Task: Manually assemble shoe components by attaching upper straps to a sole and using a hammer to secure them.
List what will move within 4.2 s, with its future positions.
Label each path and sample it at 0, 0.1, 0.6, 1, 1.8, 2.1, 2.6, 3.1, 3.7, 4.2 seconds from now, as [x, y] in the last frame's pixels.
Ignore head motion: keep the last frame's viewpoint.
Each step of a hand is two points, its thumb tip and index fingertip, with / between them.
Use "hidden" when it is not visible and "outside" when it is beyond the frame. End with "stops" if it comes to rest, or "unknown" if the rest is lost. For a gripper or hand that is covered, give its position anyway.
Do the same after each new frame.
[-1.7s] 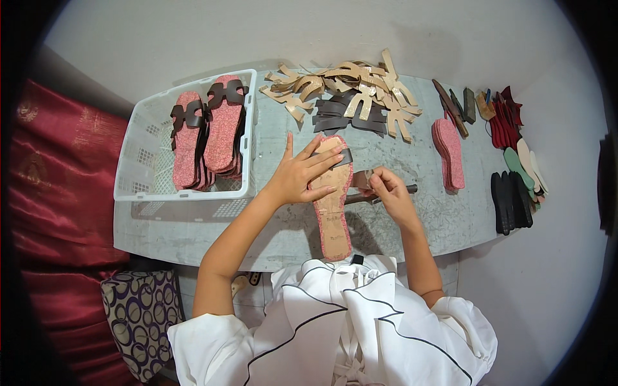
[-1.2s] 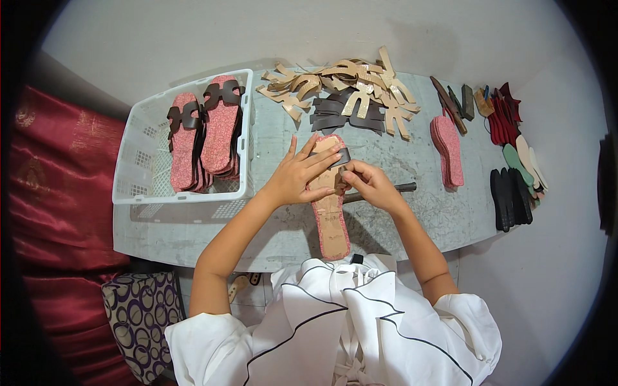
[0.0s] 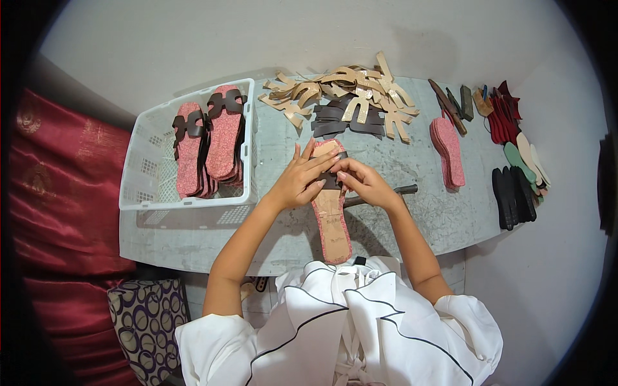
left hand: [321, 184]/[337, 160] [322, 185]/[336, 159] [325, 189]/[335, 160] [322, 188]/[336, 160] [319, 187]/[335, 161] [319, 187]/[335, 160] [320, 184]/[327, 155] [320, 184]/[330, 153] [290, 221]/[265, 203] [319, 201]/[301, 179]
right hand: [341, 175]/[335, 176] [339, 180]/[333, 177] [334, 192]/[326, 182] [331, 193]/[325, 181] [353, 186]/[328, 183] [354, 186]/[326, 181] [352, 184]/[329, 164] [353, 189]/[327, 167] [360, 188]/[329, 168] [360, 188]/[328, 168]

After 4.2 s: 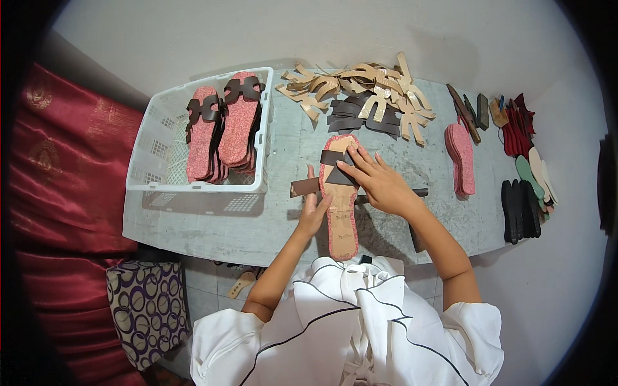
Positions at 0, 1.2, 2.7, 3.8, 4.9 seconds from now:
pink-edged tan insole with dark brown strap: [340, 197] [342, 197] [344, 196] [341, 195] [455, 211]
left hand: [330, 196]/[313, 172] [338, 195]/[318, 160] [344, 179]/[341, 152] [340, 178]/[341, 160] [462, 196]/[463, 178]

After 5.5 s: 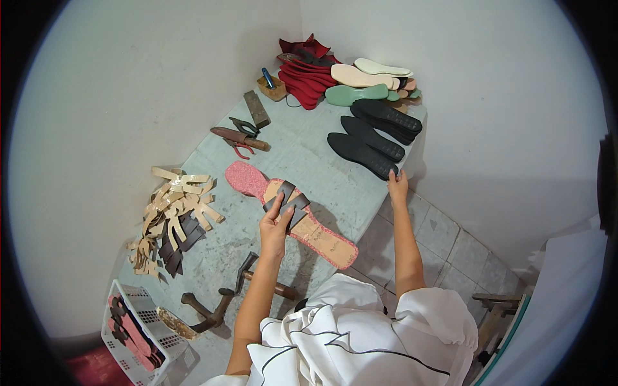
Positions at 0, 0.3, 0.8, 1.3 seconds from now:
pink-edged tan insole with dark brown strap: [307, 225] [306, 215] [303, 223] [255, 261]
black rubber outsole: [362, 155] [361, 155] [356, 150] [208, 247]
left hand: [291, 210]/[282, 194] [290, 201]/[280, 187] [285, 210]/[275, 197] [228, 249]/[222, 237]
right hand: [388, 171]/[401, 167] [390, 173]/[393, 167] [384, 164]/[386, 154] [298, 253]/[276, 247]

